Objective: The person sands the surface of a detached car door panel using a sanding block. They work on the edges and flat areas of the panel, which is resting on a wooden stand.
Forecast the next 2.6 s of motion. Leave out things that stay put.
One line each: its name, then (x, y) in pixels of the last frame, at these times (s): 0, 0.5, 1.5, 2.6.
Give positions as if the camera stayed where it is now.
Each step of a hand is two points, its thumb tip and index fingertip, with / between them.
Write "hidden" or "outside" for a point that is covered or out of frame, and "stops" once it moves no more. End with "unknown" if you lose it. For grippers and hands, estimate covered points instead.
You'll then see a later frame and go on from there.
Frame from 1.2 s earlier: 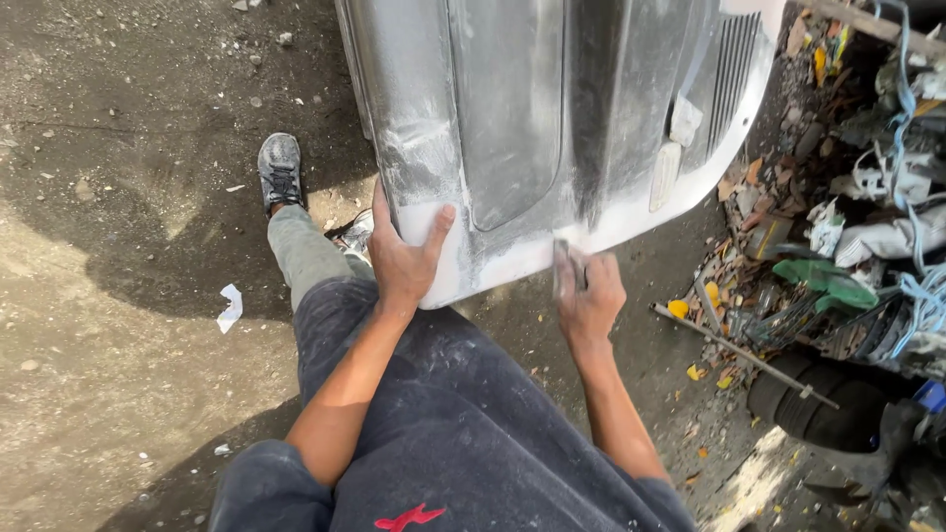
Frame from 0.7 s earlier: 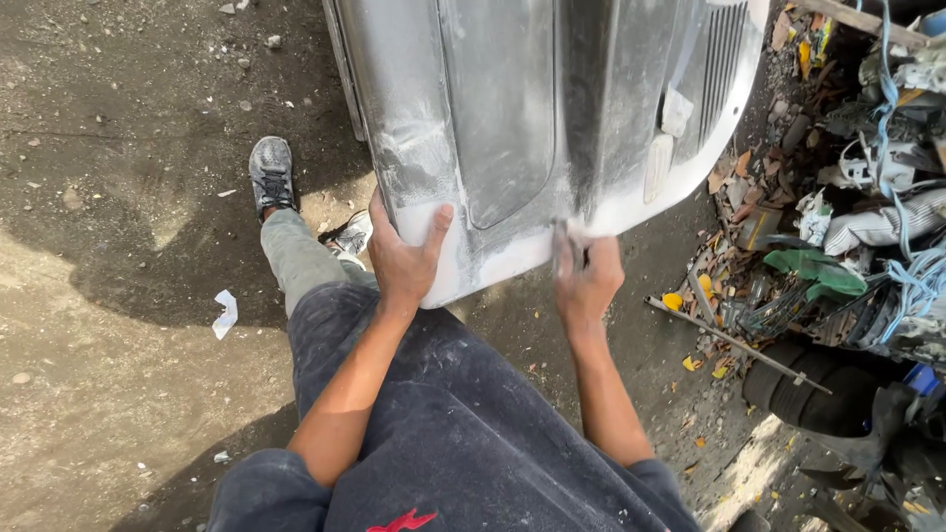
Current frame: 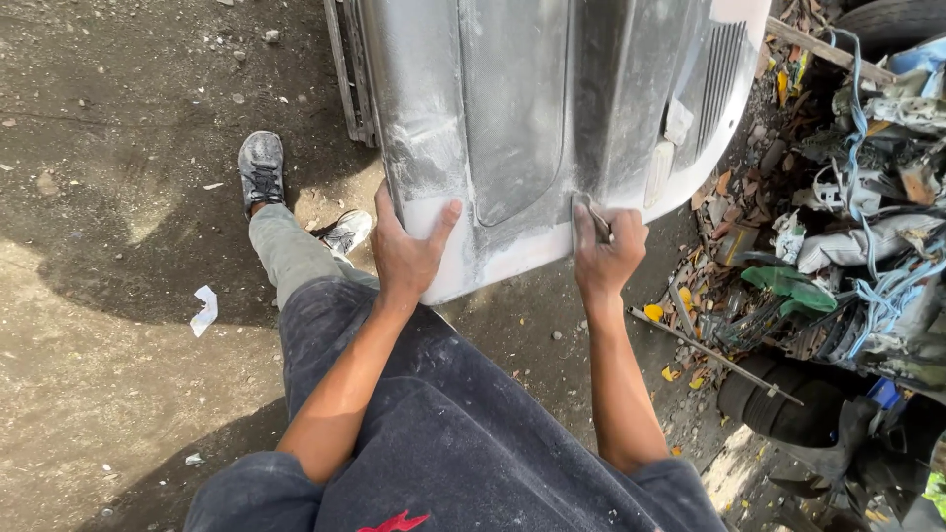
small folded piece of sandpaper: (593, 220) (592, 242) (593, 225) (583, 285)
right hand: (581, 205)/(594, 222) (580, 223)/(591, 237) (579, 214)/(594, 222) (592, 270)/(590, 271)

